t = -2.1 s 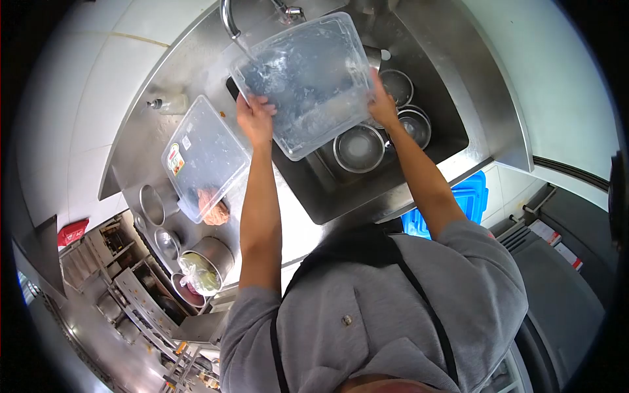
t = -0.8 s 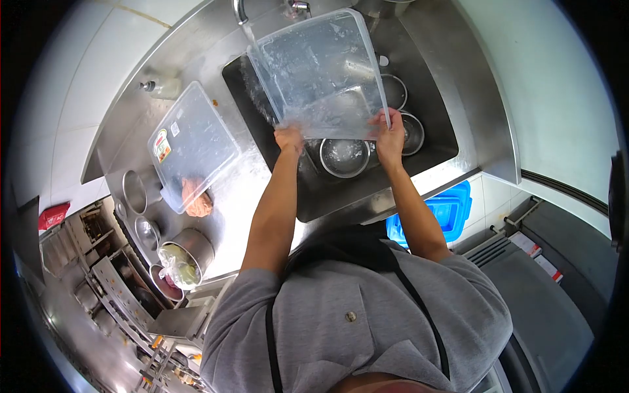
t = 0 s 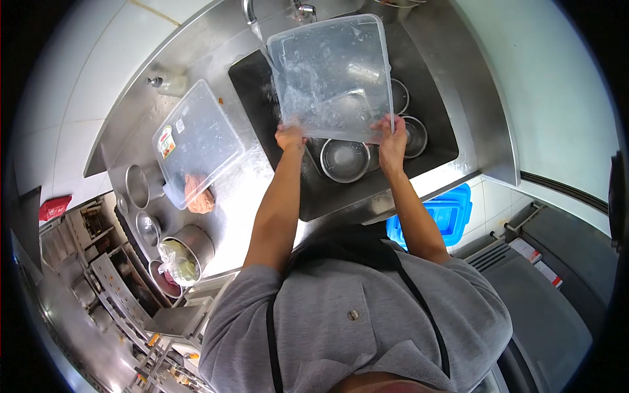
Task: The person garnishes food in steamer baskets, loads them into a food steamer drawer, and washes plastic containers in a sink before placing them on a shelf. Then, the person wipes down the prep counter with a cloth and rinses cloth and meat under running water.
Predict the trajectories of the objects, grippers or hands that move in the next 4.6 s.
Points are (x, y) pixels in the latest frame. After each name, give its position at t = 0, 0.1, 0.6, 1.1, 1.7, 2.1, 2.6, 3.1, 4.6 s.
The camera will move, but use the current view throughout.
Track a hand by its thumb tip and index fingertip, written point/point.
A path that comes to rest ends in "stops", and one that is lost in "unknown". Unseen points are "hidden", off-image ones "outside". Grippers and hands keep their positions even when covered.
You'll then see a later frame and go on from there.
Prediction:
clear plastic container: (331, 81) (335, 80) (333, 78) (324, 82) (331, 92) (322, 93) (351, 73) (309, 98) (337, 162)
left hand: (295, 122)/(293, 125) (293, 120)/(288, 122) (293, 114)/(295, 115) (283, 115)/(286, 119) (291, 119)/(293, 123) (283, 122)/(286, 126) (326, 95)/(319, 94) (269, 117)/(262, 109) (274, 205)/(279, 183)
right hand: (386, 120)/(385, 117) (389, 120)/(386, 117) (387, 107)/(400, 96) (344, 119)/(346, 115) (327, 132)/(328, 129) (376, 113)/(376, 103) (387, 110)/(393, 85) (346, 119)/(356, 97) (354, 68)/(348, 69)

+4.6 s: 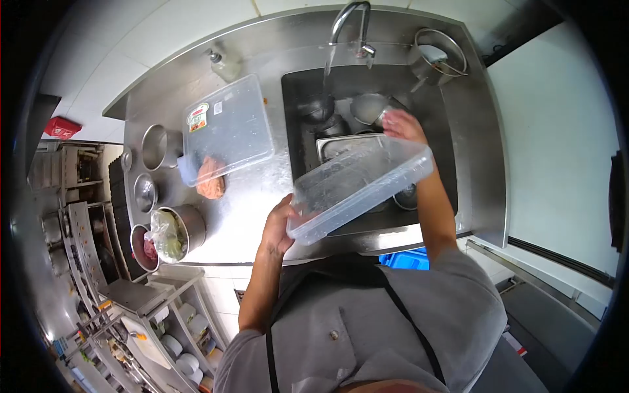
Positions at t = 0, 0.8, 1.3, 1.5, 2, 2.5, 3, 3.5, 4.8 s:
clear plastic container: (359, 189) outside (192, 387) (183, 326) (140, 259) (106, 314) outside outside outside
clear plastic lid with label: (228, 130) (228, 130) (223, 126) (239, 119) (342, 210) (262, 197) (117, 290) (156, 373) outside
left hand: (293, 209)/(299, 193) (219, 321)/(211, 286) (204, 330)/(184, 307) (180, 316)/(151, 303) (144, 314)/(134, 324) (136, 338)/(123, 352) (158, 361)/(151, 366) (180, 375)/(180, 375) (357, 382)/(356, 377)
right hand: (394, 115)/(388, 114) (350, 75)/(350, 78) (262, 122)/(264, 123) (308, 136)/(306, 127) (421, 279)/(426, 269) (323, 232)/(318, 220) (138, 313)/(132, 299) (147, 327)/(146, 324) outside

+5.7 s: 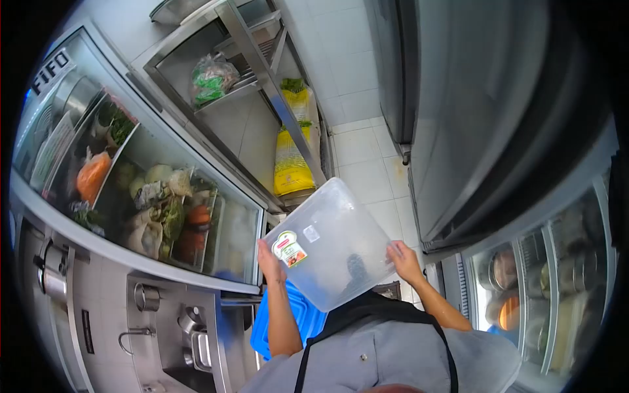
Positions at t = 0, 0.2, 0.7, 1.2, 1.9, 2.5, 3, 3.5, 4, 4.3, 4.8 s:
clear plastic container: (331, 247) (334, 175) (344, 55) outside hidden hidden hidden hidden hidden hidden hidden
clear plastic lid with label: (329, 243) (332, 169) (343, 52) outside hidden hidden hidden hidden hidden hidden hidden
left hand: (261, 240)/(273, 234) (271, 177)/(284, 175) (306, 85)/(312, 88) (300, 125)/(306, 132) (354, 234)/(366, 236) (366, 310)/(375, 309) (434, 349)/(434, 336) (423, 391)/(426, 378) outside unknown
right hand: (388, 248)/(387, 246) (397, 179)/(395, 188) (380, 61)/(385, 58) outside (346, 111)/(342, 109) (316, 214)/(314, 215) (304, 344)/(304, 346) outside outside outside outside

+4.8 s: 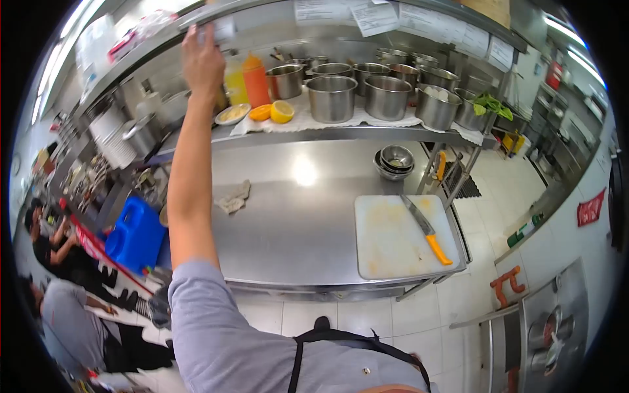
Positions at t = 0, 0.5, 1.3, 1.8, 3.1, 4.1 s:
off-white wiping cloth: (234, 198) (234, 198) (238, 195) (260, 201) (340, 254) (283, 259)
left hand: (211, 42)/(209, 23) (335, 33)/outside (241, 194)/(240, 186) (264, 205)/(265, 194) (340, 268)/(352, 256) (291, 267)/(291, 252)
right hand: (406, 356)/(406, 356) (395, 348)/(397, 345) (390, 354)/(393, 351) (346, 372)/(349, 371) (325, 369)/(330, 369) outside

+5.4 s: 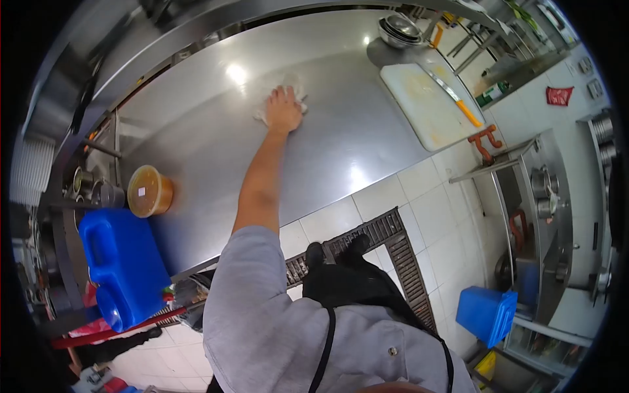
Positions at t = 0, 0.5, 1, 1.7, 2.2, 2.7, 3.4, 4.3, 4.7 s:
off-white wiping cloth: (282, 104) (357, 121) (427, 217) (506, 276) (529, 296) (553, 285) (569, 258) (562, 245) (561, 252)
left hand: (297, 102)/(288, 87) (361, 116)/(354, 101) (427, 220)/(429, 208) (518, 268)/(517, 267) (527, 300)/(525, 303) (556, 283)/(553, 284) (574, 254)/(572, 255) (565, 248)/(564, 240) (566, 243)/(566, 242)
right hand: (414, 326)/(415, 322) (419, 299)/(419, 295) (443, 299)/(443, 298) (484, 316)/(481, 318) (515, 307)/(513, 311) (552, 292)/(552, 293) (560, 260)/(563, 257) (567, 242)/(565, 241) (566, 246)/(565, 245)

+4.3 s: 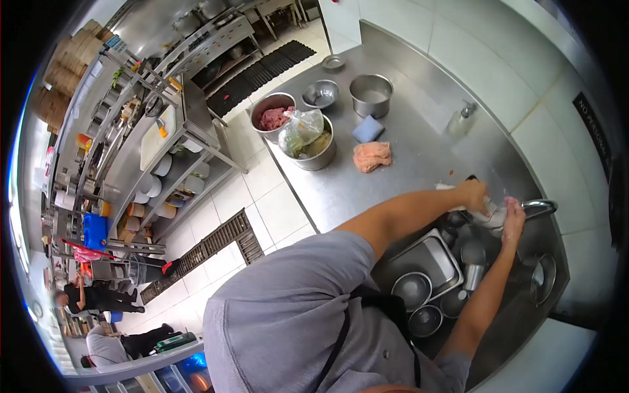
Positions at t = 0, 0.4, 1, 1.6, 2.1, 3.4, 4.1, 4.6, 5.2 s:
off-white wiping cloth: (486, 212) (487, 232) (483, 218) (486, 212) (486, 218) (477, 218) (471, 225) (484, 229) (419, 262)
left hand: (485, 216)/(484, 197) (493, 203)/(493, 200) (495, 208)/(499, 198) (486, 194)/(484, 186) (508, 208)/(509, 195) (481, 239)/(489, 230) (483, 215)/(479, 202) (488, 209)/(490, 215) (438, 272)/(432, 271)
right hand: (510, 200)/(507, 199) (511, 212)/(508, 209) (510, 211)/(511, 207) (509, 224)/(510, 221) (505, 215)/(503, 211) (490, 237)/(479, 229) (482, 238)/(477, 237) (502, 226)/(497, 230) (400, 256)/(402, 254)

